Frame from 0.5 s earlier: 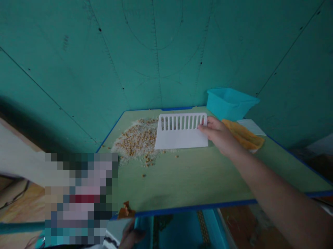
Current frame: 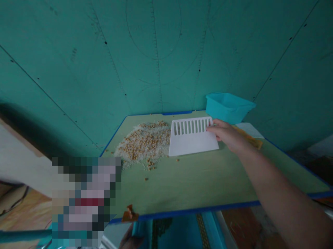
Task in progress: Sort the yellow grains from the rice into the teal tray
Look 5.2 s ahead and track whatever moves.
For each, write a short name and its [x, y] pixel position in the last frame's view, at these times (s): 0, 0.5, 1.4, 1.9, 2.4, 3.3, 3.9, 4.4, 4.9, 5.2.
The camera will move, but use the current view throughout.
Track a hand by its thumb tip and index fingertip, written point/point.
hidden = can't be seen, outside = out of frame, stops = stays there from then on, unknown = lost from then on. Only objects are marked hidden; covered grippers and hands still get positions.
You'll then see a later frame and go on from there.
white slotted scraper: [193, 137] [192, 136] [187, 141] [186, 147] [179, 157] [176, 183] [178, 184] [176, 175] [175, 138] [166, 134]
teal sorting tray: hidden hidden [172, 239] [174, 236] [176, 234] [184, 241] [187, 239] [184, 234] [174, 236] [166, 238]
right hand: [206, 129]/[205, 126] [206, 130]/[205, 128] [199, 133]/[199, 132] [197, 137]/[198, 138] [192, 148]/[194, 147] [195, 175]/[193, 169] [199, 179]/[193, 177] [196, 167]/[191, 164] [196, 134]/[193, 135] [182, 132]/[182, 131]

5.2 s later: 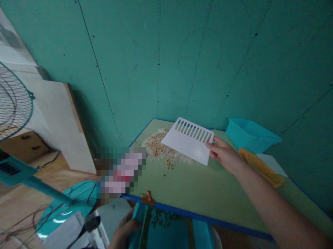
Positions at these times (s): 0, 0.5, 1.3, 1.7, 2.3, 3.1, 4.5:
white slotted scraper: [189, 141] [186, 149] [184, 153] [183, 155] [182, 157] [182, 155] [181, 160]
small cluster of yellow grains: [169, 165] [169, 165] [167, 168] [166, 168] [164, 171] [167, 171] [165, 178]
left hand: [137, 221]/[138, 215] [140, 219]/[143, 214] [138, 220]/[137, 213] [140, 220]/[142, 212] stops
right hand: [205, 144]/[204, 143] [201, 148]/[201, 149] [197, 151]/[198, 151] [197, 151]/[198, 152] [196, 153]/[197, 153] [196, 152]/[197, 152] [195, 155]/[195, 155]

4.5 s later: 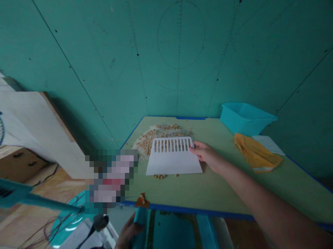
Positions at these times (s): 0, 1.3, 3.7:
white slotted scraper: [174, 156] [174, 166] [222, 156]
teal sorting tray: [174, 231] [178, 237] [197, 222]
small cluster of yellow grains: [160, 176] [168, 201] hidden
left hand: [140, 224]/[143, 213] [144, 227]/[146, 214] [160, 209]/[158, 204]
right hand: [188, 149]/[188, 148] [194, 159]/[190, 157] [241, 153]/[235, 143]

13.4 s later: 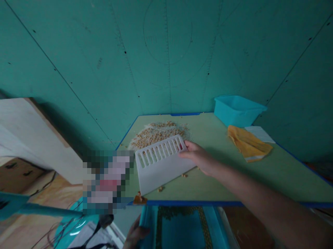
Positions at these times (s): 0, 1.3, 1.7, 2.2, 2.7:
white slotted scraper: [163, 164] [216, 149] [203, 158] [195, 166] [193, 168]
teal sorting tray: [182, 229] [180, 225] [179, 228] [178, 230] [171, 227]
left hand: [148, 228]/[147, 219] [149, 224]/[146, 217] [144, 226]/[147, 218] [144, 227]/[141, 222] [138, 225]/[136, 218]
right hand: [179, 155]/[175, 148] [232, 150]/[230, 143] [219, 159]/[217, 152] [212, 165]/[209, 158] [209, 165]/[205, 159]

